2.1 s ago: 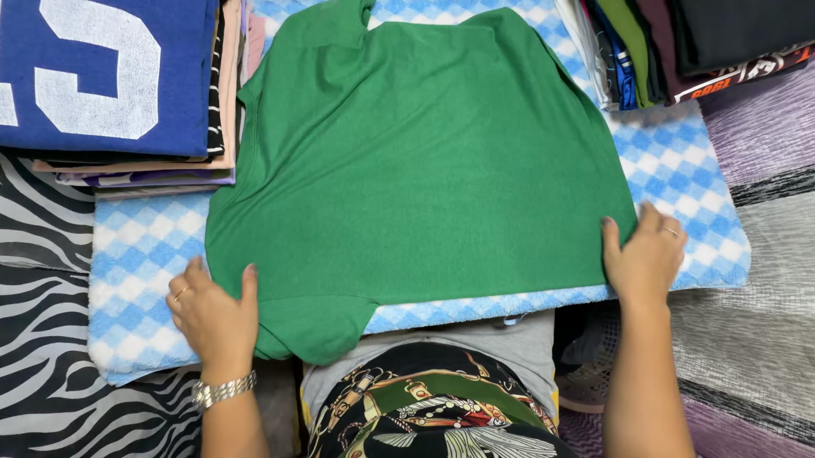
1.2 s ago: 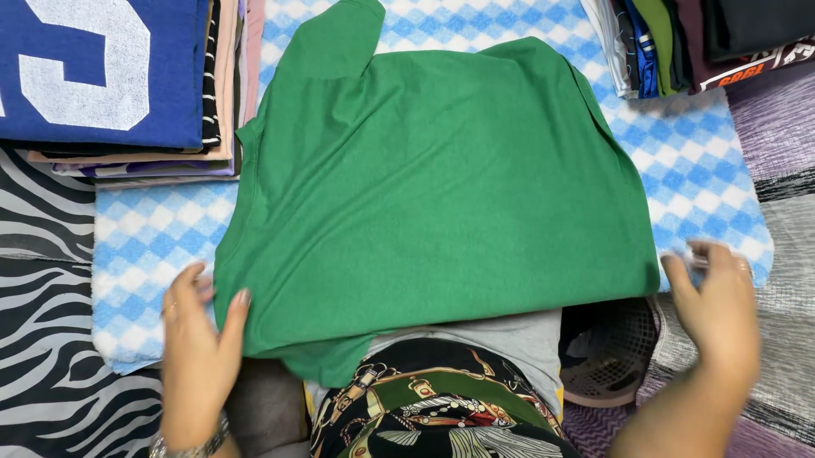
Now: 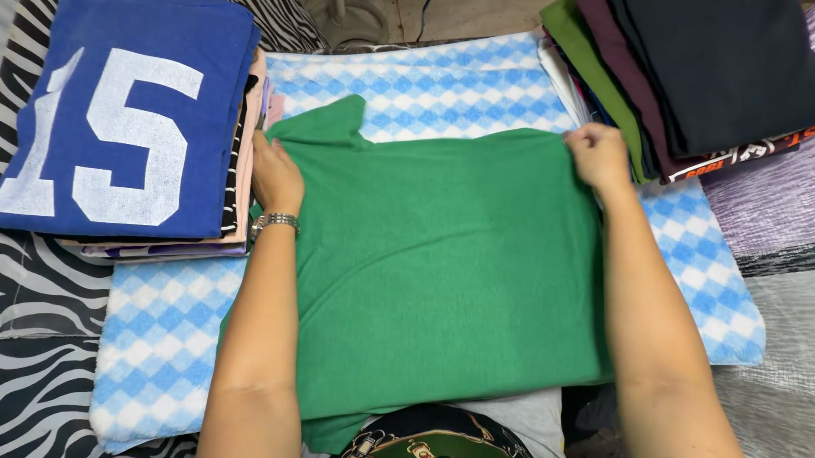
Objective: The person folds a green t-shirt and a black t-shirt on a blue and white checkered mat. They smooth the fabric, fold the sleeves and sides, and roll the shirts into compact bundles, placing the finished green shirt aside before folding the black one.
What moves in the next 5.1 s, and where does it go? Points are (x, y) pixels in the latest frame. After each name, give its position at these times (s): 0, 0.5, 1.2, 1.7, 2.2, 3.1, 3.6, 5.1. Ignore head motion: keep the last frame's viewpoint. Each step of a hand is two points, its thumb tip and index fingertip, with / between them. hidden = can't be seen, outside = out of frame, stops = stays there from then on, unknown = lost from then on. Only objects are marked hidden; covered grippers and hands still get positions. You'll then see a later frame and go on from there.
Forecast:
green t-shirt: (433, 274) (429, 266) (443, 263) (447, 251) (440, 252) (422, 255) stops
left hand: (281, 140)/(270, 134) (354, 156)/(378, 124) (288, 109)/(284, 104) (281, 112)/(271, 104) (301, 101)/(278, 85) (293, 201)/(279, 176) (367, 187)/(360, 163) (370, 252)/(344, 209)
right hand: (568, 134)/(570, 142) (575, 131)/(579, 129) (621, 128)/(616, 114) (615, 69)/(605, 66) (569, 87)/(572, 70) (531, 147)/(539, 126) (538, 147)/(551, 122) (486, 212)/(488, 178)

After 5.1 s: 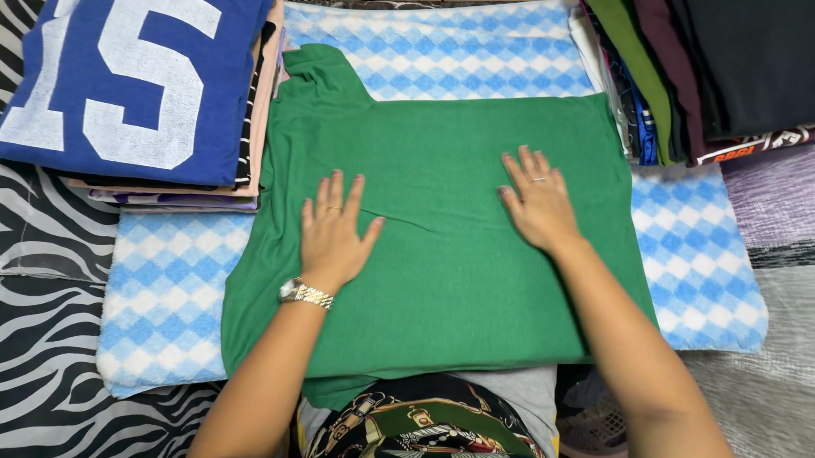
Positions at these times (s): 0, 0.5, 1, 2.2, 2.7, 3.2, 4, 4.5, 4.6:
left hand: (380, 222)/(356, 175) (274, 299)/(244, 282) (266, 300)/(255, 293) (398, 317)/(399, 314) (369, 336)/(377, 321) (428, 233)/(424, 191) (237, 284)/(191, 258) (418, 201)/(428, 169) (416, 202)/(418, 168)
right hand: (501, 189)/(506, 154) (623, 252)/(645, 248) (641, 278)/(654, 284) (478, 308)/(483, 302) (518, 313)/(523, 306) (410, 209)/(409, 171) (605, 236)/(626, 203) (435, 196)/(439, 159) (441, 194)/(444, 158)

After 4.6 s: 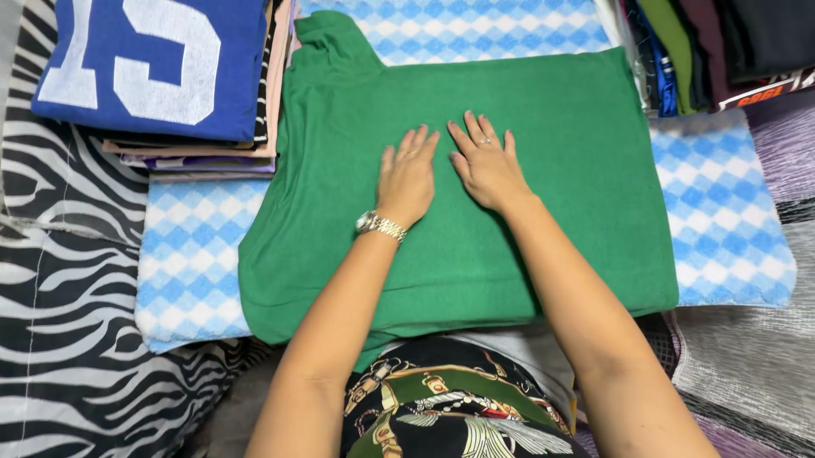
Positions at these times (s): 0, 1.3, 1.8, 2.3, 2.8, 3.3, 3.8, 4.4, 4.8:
green t-shirt: (458, 191) (434, 198) (436, 201) (443, 194) (455, 196) (455, 196) (458, 194) (457, 208) (458, 207)
left hand: (431, 164)/(431, 130) (375, 75)/(374, 56) (388, 74)/(373, 50) (356, 197)/(334, 152) (428, 265)/(419, 221) (313, 262)/(278, 224) (294, 351)/(262, 342) (278, 408)/(268, 361) (254, 353)/(252, 351)
right hand: (456, 156)/(458, 120) (598, 64)/(594, 51) (572, 71)/(588, 37) (564, 174)/(586, 137) (446, 259)/(455, 215) (595, 249)/(623, 215) (667, 317)/(676, 309) (634, 317)/(630, 314) (718, 312)/(720, 307)

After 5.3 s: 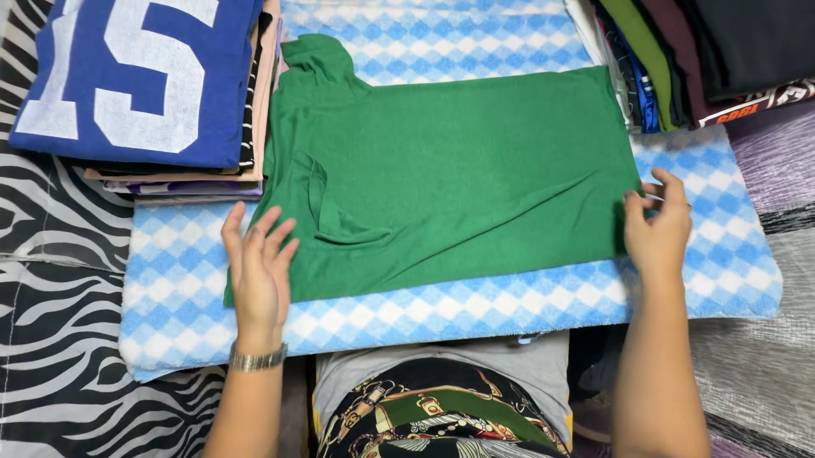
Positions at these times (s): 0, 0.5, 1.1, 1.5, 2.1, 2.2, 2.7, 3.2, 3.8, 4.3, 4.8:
left hand: (252, 227)/(242, 206) (235, 266)/(231, 287) (322, 227)/(336, 210) (314, 182)/(311, 161) (248, 260)/(235, 277) (239, 262)/(227, 279) (348, 225)/(343, 210) (384, 212)/(375, 204) (381, 203)/(372, 198) (361, 248)/(349, 249) (327, 254)/(311, 242)
right hand: (636, 195)/(652, 177) (653, 226)/(661, 236) (621, 192)/(623, 174) (647, 174)/(652, 173) (640, 221)/(655, 240) (650, 224)/(665, 243) (635, 192)/(646, 172) (615, 187)/(631, 172) (647, 172)/(653, 184) (641, 206)/(675, 202) (646, 216)/(681, 204)

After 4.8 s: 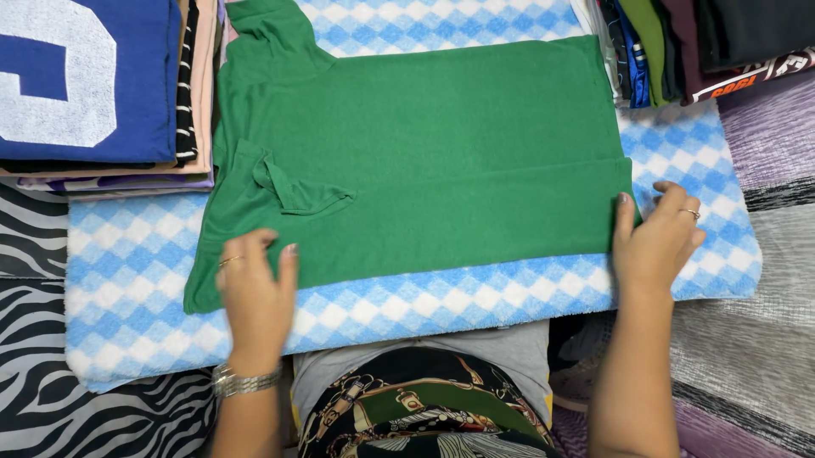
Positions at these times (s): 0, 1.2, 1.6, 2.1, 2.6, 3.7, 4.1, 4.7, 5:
green t-shirt: (410, 159) (406, 158) (408, 160) (415, 154) (426, 150) (418, 153) (399, 152) stops
left hand: (290, 250)/(271, 239) (452, 234)/(414, 180) (434, 253)/(403, 196) (287, 263)/(241, 228) (203, 237)/(183, 244) (297, 230)/(263, 187) (301, 226)/(264, 184) (307, 226)/(272, 181) (312, 225)/(264, 181)
right hand: (625, 196)/(660, 183) (584, 186)/(617, 152) (584, 190)/(618, 158) (437, 263)/(442, 209) (436, 270)/(420, 234) (243, 150)/(257, 133) (205, 97)/(221, 97) (297, 159)/(297, 116) (301, 132)/(315, 124)

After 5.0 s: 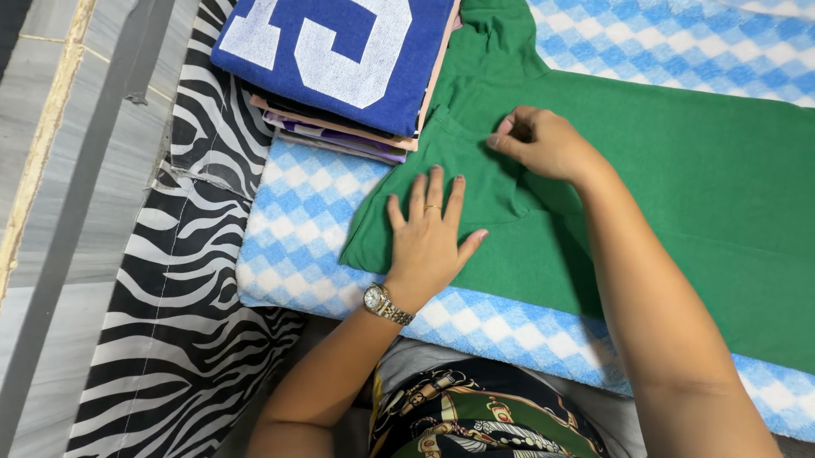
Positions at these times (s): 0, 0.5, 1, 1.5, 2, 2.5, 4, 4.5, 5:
green t-shirt: (599, 197) (615, 205) (627, 205) (637, 210) (638, 211) (637, 217) (646, 217) stops
left hand: (479, 233)/(455, 179) (426, 179)/(433, 163) (427, 197)/(406, 172) (378, 205)/(350, 171) (427, 220)/(435, 202) (445, 223)/(396, 173) (447, 236)/(404, 181) (531, 134)/(523, 86) (544, 138)/(553, 98)
right hand: (496, 144)/(507, 140) (485, 156)/(481, 144) (484, 238)/(464, 228) (484, 240)/(470, 225) (521, 221)/(504, 202) (503, 223)/(491, 205) (460, 250)/(467, 197) (576, 154)/(599, 112) (703, 161)/(744, 134)

